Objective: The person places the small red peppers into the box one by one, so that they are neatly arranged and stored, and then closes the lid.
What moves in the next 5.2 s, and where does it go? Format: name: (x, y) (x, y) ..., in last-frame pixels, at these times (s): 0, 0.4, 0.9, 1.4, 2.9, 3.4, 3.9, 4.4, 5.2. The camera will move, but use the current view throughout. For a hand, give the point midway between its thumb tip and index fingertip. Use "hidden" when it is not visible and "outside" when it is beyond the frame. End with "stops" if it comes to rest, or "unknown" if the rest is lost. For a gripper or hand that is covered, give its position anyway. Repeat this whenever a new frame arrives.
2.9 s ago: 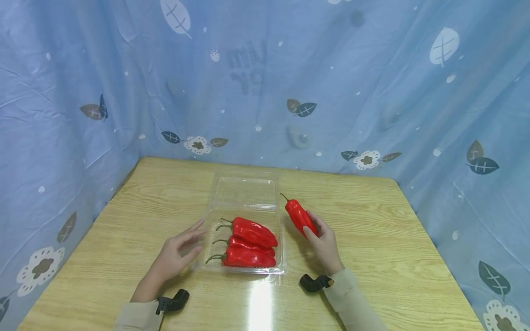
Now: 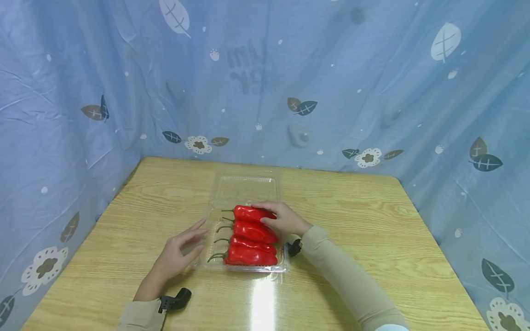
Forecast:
right hand: (256, 214) (257, 213) (270, 202) (285, 191) (282, 188) (282, 186) (283, 184) stops

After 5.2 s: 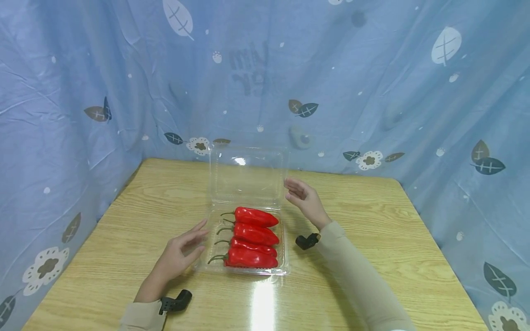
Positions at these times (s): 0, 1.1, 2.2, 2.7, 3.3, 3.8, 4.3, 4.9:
clear plastic clamshell box: (247, 215) (246, 224) (244, 238) stops
left hand: (207, 243) (207, 242) (201, 235) (203, 236) (209, 244) (203, 243) (201, 267) (198, 269)
right hand: (287, 187) (290, 209) (290, 232) (283, 244) (280, 248) (288, 247) (282, 278) (284, 277)

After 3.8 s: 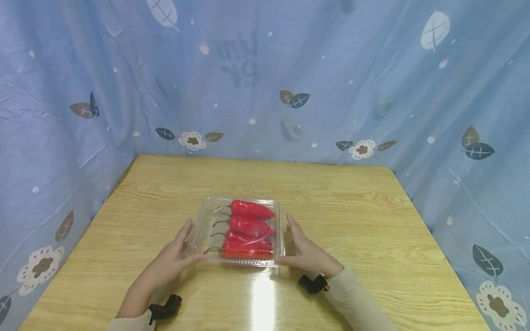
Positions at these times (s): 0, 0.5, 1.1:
left hand: (198, 236) (197, 260) (194, 262)
right hand: (282, 237) (277, 267) (279, 267)

